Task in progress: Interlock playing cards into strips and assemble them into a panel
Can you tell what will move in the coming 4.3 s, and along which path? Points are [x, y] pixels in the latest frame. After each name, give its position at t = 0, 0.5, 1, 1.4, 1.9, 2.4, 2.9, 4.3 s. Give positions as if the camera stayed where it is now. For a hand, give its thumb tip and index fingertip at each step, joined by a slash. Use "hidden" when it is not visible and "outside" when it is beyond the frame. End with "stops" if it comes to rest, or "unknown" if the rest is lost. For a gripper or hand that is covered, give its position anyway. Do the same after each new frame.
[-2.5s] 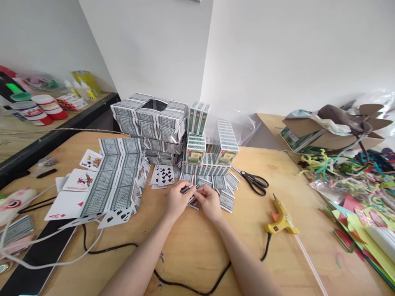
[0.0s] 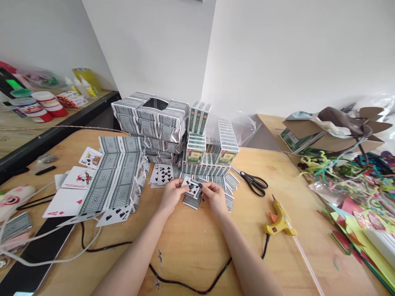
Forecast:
left hand: [193, 186]/[191, 184] [189, 182]/[189, 177] [184, 181]/[187, 177] [186, 184]/[188, 188] [188, 184]/[192, 181] [191, 185]/[193, 184] stops
right hand: [202, 185]/[202, 188] [197, 189]/[201, 191] [195, 192]/[197, 190] [198, 188]/[199, 186] [199, 188]/[200, 187] [198, 190]/[202, 190] [199, 191]/[201, 189] [195, 191]/[197, 194]

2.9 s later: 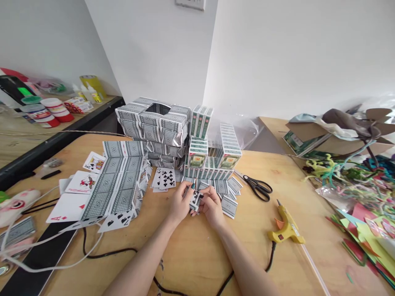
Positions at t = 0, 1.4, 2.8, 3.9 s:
right hand: [202, 196]/[203, 194] [197, 196]/[199, 199] [198, 195]/[198, 199] [198, 196]/[195, 194]

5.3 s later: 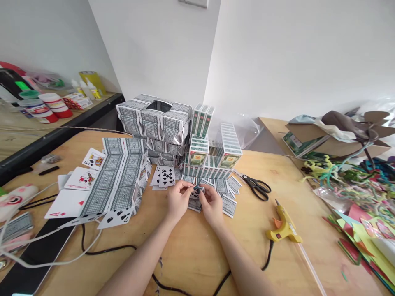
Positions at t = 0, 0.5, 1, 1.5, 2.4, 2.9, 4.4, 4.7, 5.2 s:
left hand: [193, 187]/[192, 187] [191, 188]/[192, 188] [190, 186]/[189, 184] [195, 191]/[197, 183] [196, 192]/[200, 187] [195, 193]/[199, 187] [193, 191]/[196, 185] [193, 191]/[198, 184] [195, 193]/[203, 185]
right hand: [201, 192]/[200, 187] [202, 194]/[198, 191] [198, 193]/[196, 189] [206, 188]/[205, 188] [209, 189]/[206, 190] [208, 190]/[205, 190] [202, 191]/[203, 188] [203, 191]/[201, 190] [202, 195]/[201, 190]

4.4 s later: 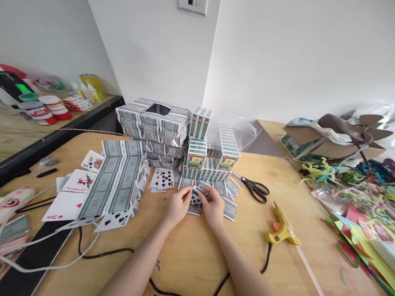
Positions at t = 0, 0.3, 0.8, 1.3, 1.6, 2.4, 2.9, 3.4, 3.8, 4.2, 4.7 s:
left hand: [191, 194]/[195, 187] [192, 193]/[196, 187] [193, 195]/[201, 188] [194, 196]/[200, 194] [192, 193]/[198, 186] [194, 197]/[198, 186] [193, 197]/[196, 182] [190, 192]/[195, 187] [192, 194]/[200, 189] [189, 194]/[195, 184] [193, 194]/[196, 191]
right hand: [201, 193]/[202, 190] [201, 194]/[200, 192] [200, 198]/[200, 192] [202, 193]/[199, 193] [203, 192]/[198, 189] [207, 193]/[203, 191] [210, 190]/[207, 190] [205, 191]/[205, 193] [203, 190]/[200, 194] [204, 190]/[203, 193] [203, 193]/[201, 194]

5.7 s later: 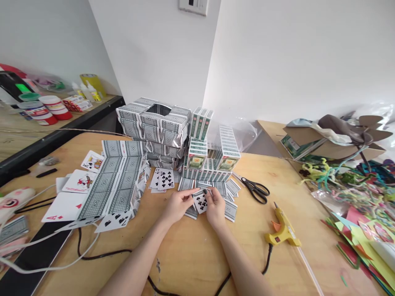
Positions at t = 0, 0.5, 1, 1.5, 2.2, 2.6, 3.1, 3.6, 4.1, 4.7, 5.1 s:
black-suit number playing card: [201, 201] [201, 198] [200, 194] [199, 197] [199, 201] [196, 204] [196, 206] [198, 205] [199, 201] [194, 196] [193, 200]
left hand: [192, 199]/[199, 189] [195, 197]/[199, 186] [195, 195]/[196, 185] [197, 195]/[198, 196] [196, 198]/[195, 200] [194, 195]/[196, 196] [195, 195]/[194, 194] [193, 199]/[199, 192] [195, 198]/[199, 189] [188, 190]/[191, 186] [188, 190]/[193, 190]
right hand: [207, 192]/[204, 194] [209, 190]/[206, 193] [204, 191]/[205, 192] [202, 193]/[203, 189] [206, 190]/[205, 199] [202, 193]/[197, 192] [201, 193]/[200, 200] [205, 192]/[203, 197] [207, 189]/[206, 197] [201, 192]/[194, 192] [197, 198]/[192, 199]

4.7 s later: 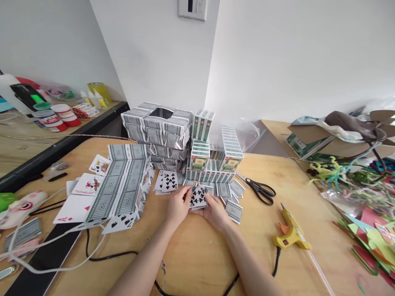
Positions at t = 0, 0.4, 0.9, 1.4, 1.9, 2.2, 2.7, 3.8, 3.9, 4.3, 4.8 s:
black-suit number playing card: [198, 197] [197, 202] [210, 193] [211, 193] [207, 196] [206, 196] [202, 196] [199, 199] [200, 199] [206, 194] [203, 191]
face playing card: hidden hidden [192, 182] [200, 192] [197, 195] [195, 196] [195, 198] [194, 200] [194, 201] [202, 193] [198, 192]
left hand: [191, 192]/[195, 187] [192, 192]/[197, 191] [185, 186]/[182, 184] [196, 197]/[194, 194] [201, 203]/[198, 184] [199, 205]/[201, 186] [195, 206]/[203, 186] [196, 209]/[204, 188] [195, 211]/[205, 189] [200, 199]/[204, 188] [197, 201]/[197, 181]
right hand: [205, 193]/[197, 193] [201, 199]/[196, 200] [217, 188]/[207, 186] [215, 189]/[208, 186] [209, 193]/[203, 187] [209, 191]/[202, 185] [206, 192]/[202, 186] [201, 196]/[198, 188] [201, 196]/[201, 187] [204, 204]/[209, 187] [209, 196]/[211, 182]

